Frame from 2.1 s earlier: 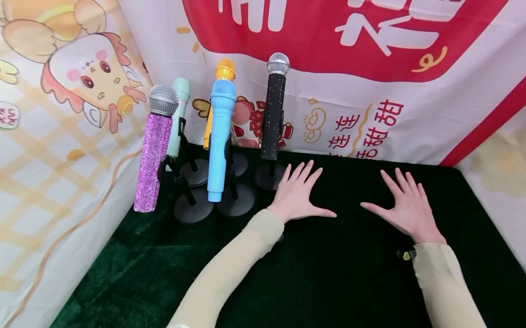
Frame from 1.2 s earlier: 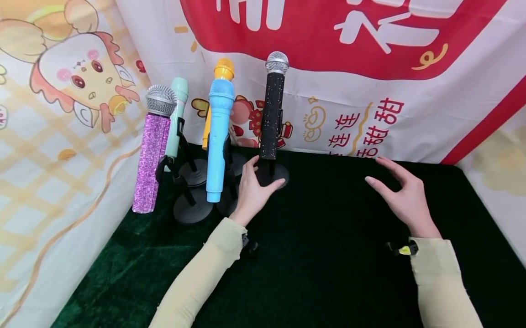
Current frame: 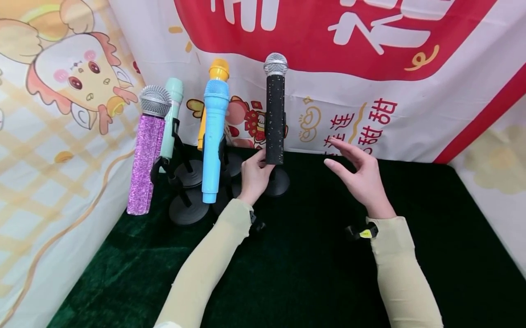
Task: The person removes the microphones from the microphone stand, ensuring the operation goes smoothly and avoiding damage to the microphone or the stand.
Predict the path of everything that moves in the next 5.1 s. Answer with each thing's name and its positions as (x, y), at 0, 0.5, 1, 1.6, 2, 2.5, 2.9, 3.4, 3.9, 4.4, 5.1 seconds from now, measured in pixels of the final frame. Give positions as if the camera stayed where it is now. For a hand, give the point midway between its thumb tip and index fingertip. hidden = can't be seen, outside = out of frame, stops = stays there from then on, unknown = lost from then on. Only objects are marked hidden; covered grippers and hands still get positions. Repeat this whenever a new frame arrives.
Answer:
black glitter microphone: (275, 110) (297, 126) (316, 142) (318, 144) (318, 144) (317, 144) (317, 144) (317, 142) (317, 139) (318, 133) (318, 131)
black microphone stand: (276, 174) (291, 192) (302, 204) (305, 209) (305, 209) (305, 209) (305, 208) (305, 207) (305, 205) stops
left hand: (272, 154) (286, 166) (300, 181) (304, 184) stops
right hand: (325, 150) (326, 149) (327, 148) (326, 145) (318, 140) (312, 140) (313, 137) (312, 136) (312, 133) (313, 126) (313, 124)

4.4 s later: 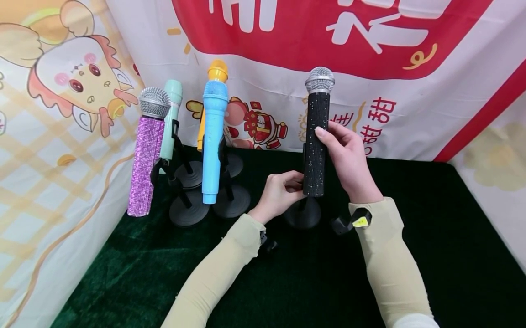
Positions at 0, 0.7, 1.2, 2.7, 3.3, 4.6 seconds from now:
black glitter microphone: (316, 133) (317, 130) (317, 132) (318, 128) (317, 122) (319, 108)
right hand: (312, 126) (312, 124) (311, 128) (312, 127) (313, 121) (315, 107)

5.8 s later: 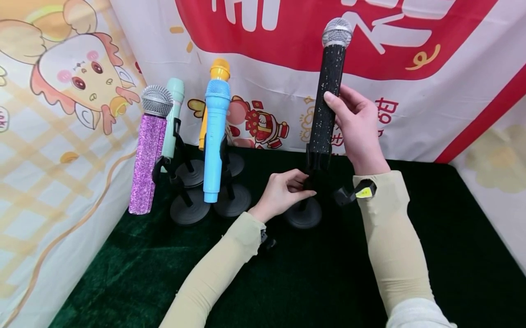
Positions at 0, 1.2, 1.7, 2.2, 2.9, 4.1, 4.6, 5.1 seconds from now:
black glitter microphone: (328, 89) (358, 78) (365, 100) (370, 123) (400, 154) hidden hidden hidden
black microphone stand: (306, 200) (309, 186) stops
right hand: (325, 88) (352, 82) (359, 103) (366, 124) (398, 154) unknown

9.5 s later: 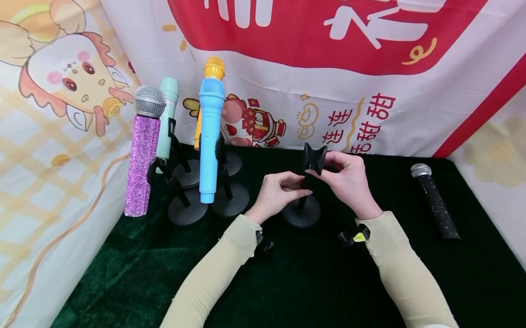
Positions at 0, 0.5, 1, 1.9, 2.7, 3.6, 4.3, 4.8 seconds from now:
black microphone stand: (307, 184) (307, 184) (307, 184) (307, 186) (307, 186) (306, 188) (298, 160) (296, 140)
left hand: (303, 184) (303, 185) (303, 185) (303, 185) (303, 184) (247, 187) (218, 181) (218, 179)
right hand: (307, 165) (308, 168) (307, 169) (307, 175) (305, 173) (301, 184) (294, 153) (291, 131)

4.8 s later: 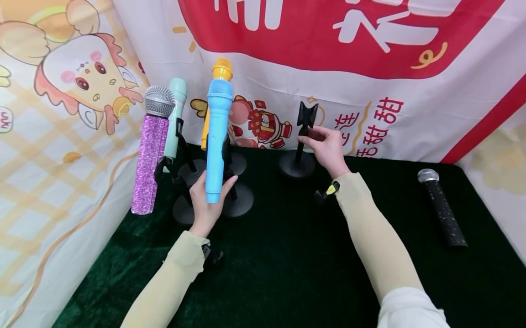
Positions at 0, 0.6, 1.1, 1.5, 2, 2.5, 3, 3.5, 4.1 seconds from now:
blue plastic microphone: (217, 140) (217, 140) (223, 140) (241, 141) (276, 146) (303, 153) (313, 157) stops
black microphone stand: (232, 189) (232, 188) (234, 190) (253, 191) (286, 202) (290, 213) (298, 211) stops
left hand: (223, 179) (222, 181) (231, 175) (248, 172) (274, 177) (294, 184) (302, 186) stops
right hand: (297, 133) (297, 134) (297, 134) (304, 133) (318, 136) (331, 147) (337, 155) (333, 152) (316, 150)

